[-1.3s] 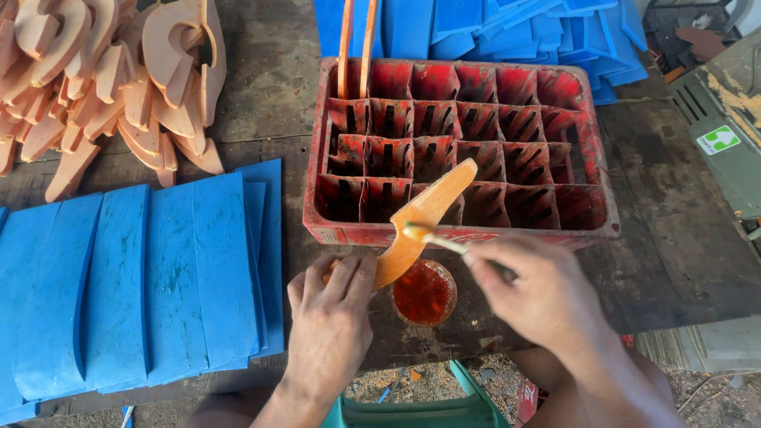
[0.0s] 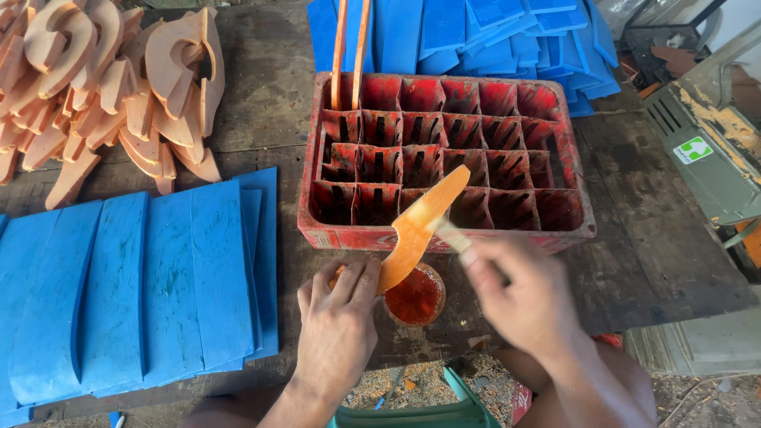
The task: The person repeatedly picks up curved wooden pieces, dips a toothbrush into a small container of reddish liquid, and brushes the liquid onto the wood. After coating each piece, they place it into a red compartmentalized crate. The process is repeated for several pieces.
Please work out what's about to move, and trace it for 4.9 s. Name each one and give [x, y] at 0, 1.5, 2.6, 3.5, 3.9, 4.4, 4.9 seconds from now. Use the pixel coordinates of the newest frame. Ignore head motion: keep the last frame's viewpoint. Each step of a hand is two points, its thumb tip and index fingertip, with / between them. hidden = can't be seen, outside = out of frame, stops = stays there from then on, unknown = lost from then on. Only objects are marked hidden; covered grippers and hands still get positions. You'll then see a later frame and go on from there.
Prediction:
green and white toothbrush: [458, 241] [491, 219] [661, 205] [587, 119] outside [418, 0] [422, 0]
curved wooden piece: [414, 232] [414, 229] [385, 241] [456, 203] [400, 18] [391, 34] [391, 34]
left hand: [368, 301]/[373, 260] [361, 301]/[369, 257] [363, 320]/[400, 287] [393, 332]/[296, 230] [369, 300]/[300, 223] [373, 304]/[326, 238] [374, 302]/[337, 245]
right hand: [470, 253]/[474, 238] [498, 245]/[504, 233] [556, 214]/[552, 193] [478, 196]/[466, 152] outside [387, 28]/[393, 26] [390, 16]/[394, 28]

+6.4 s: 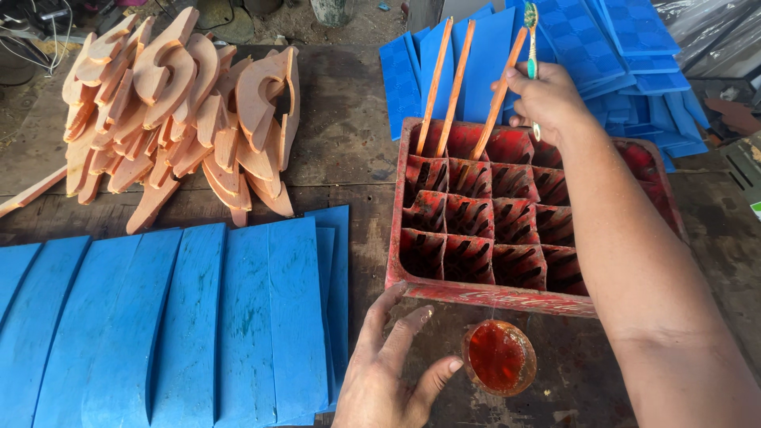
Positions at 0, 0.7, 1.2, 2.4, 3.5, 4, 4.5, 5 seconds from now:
green and white toothbrush: [533, 62] [516, 62] [620, 69] [626, 377] [512, 372] [513, 363] [592, 386] [510, 410]
curved wooden piece: [499, 95] [488, 93] [484, 108] stops
curved wooden piece: [252, 97] [252, 97] [252, 97] [266, 82] [313, 300] [364, 312] outside outside
left hand: [459, 365]/[425, 309] [454, 363]/[424, 313] [446, 355]/[415, 310] [287, 110]/[231, 82] [359, 394]/[353, 369] [387, 407]/[381, 389] outside outside
right hand: [508, 68]/[501, 79] [495, 66]/[487, 78] [561, 111]/[583, 71] [604, 392]/[612, 344] [549, 390]/[530, 366] [549, 405]/[533, 383] outside/[609, 401] outside/[525, 416]

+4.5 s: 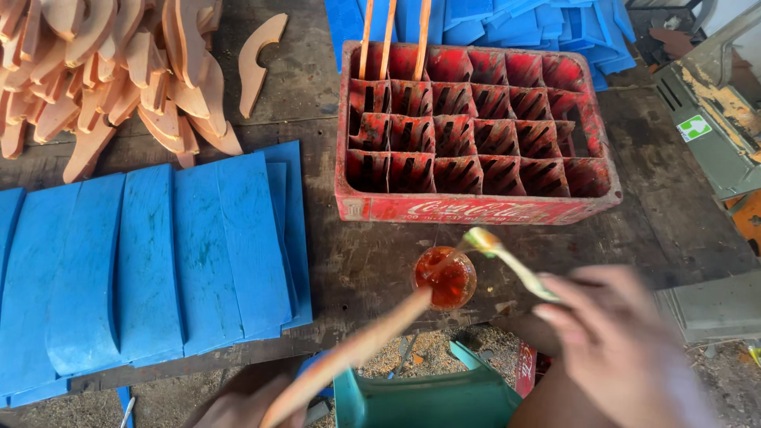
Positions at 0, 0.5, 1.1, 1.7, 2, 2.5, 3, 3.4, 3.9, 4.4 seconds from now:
green and white toothbrush: [523, 273] [459, 309] [523, 290] [463, 229] [418, 279] [432, 280] [491, 228] [518, 217] [502, 236] [487, 236]
curved wooden piece: [351, 353] [376, 348] [384, 355] [402, 234] [417, 227] [437, 230] [453, 237] [455, 240] [451, 237] [447, 234]
left hand: [314, 394]/[309, 373] [342, 387]/[338, 380] [337, 392]/[332, 384] [384, 304]/[386, 299] [393, 301]/[396, 295] [408, 302]/[405, 299] [406, 319]/[405, 302] [397, 319]/[400, 293] [395, 305]/[397, 281] [402, 313]/[410, 281]
right hand: [542, 320]/[536, 283] [479, 339]/[472, 312] [568, 300]/[539, 290] [484, 262]/[475, 229] [455, 294]/[435, 266] [463, 292]/[448, 264] [501, 252]/[497, 221] [533, 246]/[530, 220] [522, 262]/[514, 236] [505, 261]/[506, 233]

